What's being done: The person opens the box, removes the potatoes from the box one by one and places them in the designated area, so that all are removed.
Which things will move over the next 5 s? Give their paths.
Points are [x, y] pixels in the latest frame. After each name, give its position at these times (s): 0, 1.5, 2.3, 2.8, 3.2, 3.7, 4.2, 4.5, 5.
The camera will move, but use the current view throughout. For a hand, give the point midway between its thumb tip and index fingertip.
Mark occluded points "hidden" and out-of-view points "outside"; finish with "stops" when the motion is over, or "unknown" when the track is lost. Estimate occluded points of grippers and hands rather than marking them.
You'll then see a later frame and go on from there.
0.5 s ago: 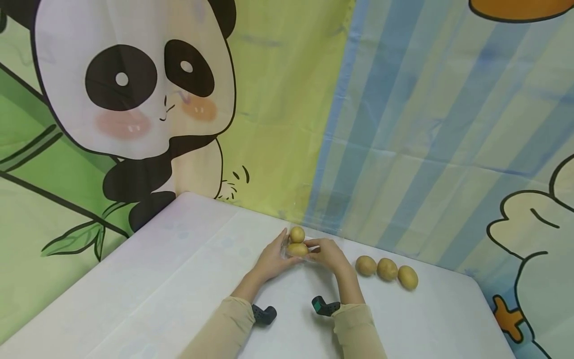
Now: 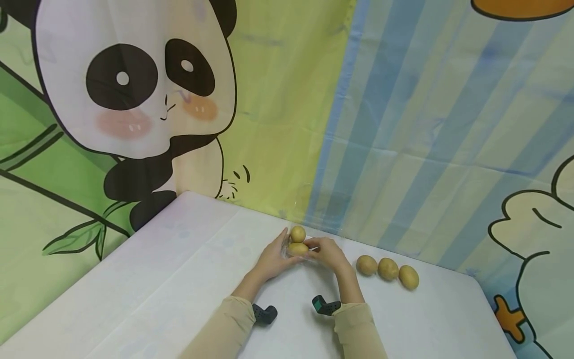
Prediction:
yellow potato: [299, 249] [303, 249] [310, 246] [316, 242] [321, 240] [326, 237] [332, 239] [337, 240] [344, 244]
right hand: [301, 250] [303, 250] [305, 249] [308, 244] [311, 240] [316, 236] [322, 237] [327, 239] [335, 243]

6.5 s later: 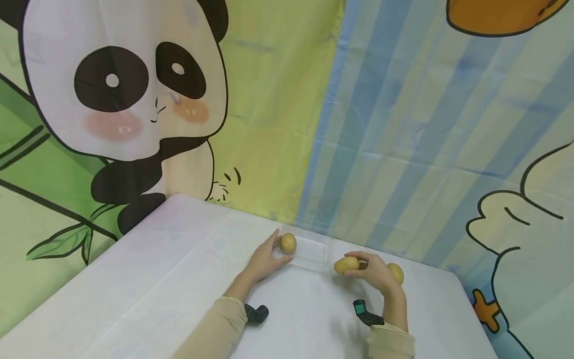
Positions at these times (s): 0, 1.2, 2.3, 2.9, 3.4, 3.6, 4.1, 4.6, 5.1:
yellow potato: [346, 265] [348, 279] [353, 280] stops
right hand: [343, 265] [348, 280] [356, 281] [357, 282] [358, 283] [360, 282] [362, 282] [369, 252] [333, 228]

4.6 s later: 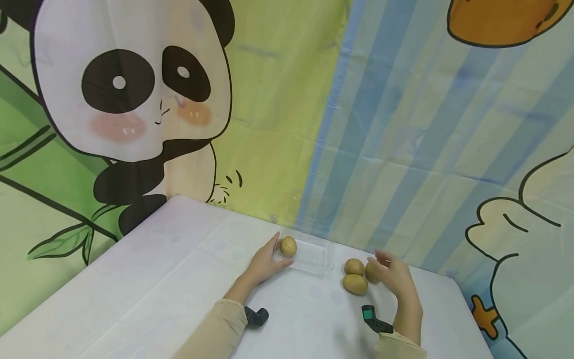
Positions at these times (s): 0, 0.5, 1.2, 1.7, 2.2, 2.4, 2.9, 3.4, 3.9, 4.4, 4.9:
yellow potato: [289, 246] [289, 246] [289, 246] [289, 246] [289, 248] [289, 249] [293, 250] [297, 249] [300, 247] [303, 245] [304, 243]
right hand: [369, 256] [333, 231] [300, 243] [291, 247] [290, 247] [288, 249] [289, 250] [291, 251] [291, 249] [294, 244] [294, 242]

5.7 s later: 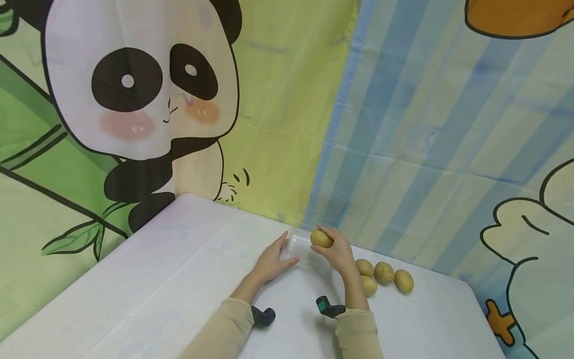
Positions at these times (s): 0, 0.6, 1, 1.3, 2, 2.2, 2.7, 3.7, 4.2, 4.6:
yellow potato: [322, 238] [342, 239] [359, 242] [364, 248] [379, 260] [381, 265] [384, 274] [390, 286] stops
right hand: [312, 237] [332, 236] [350, 237] [356, 244] [370, 256] [373, 261] [376, 272] [387, 284] [389, 287] [389, 289]

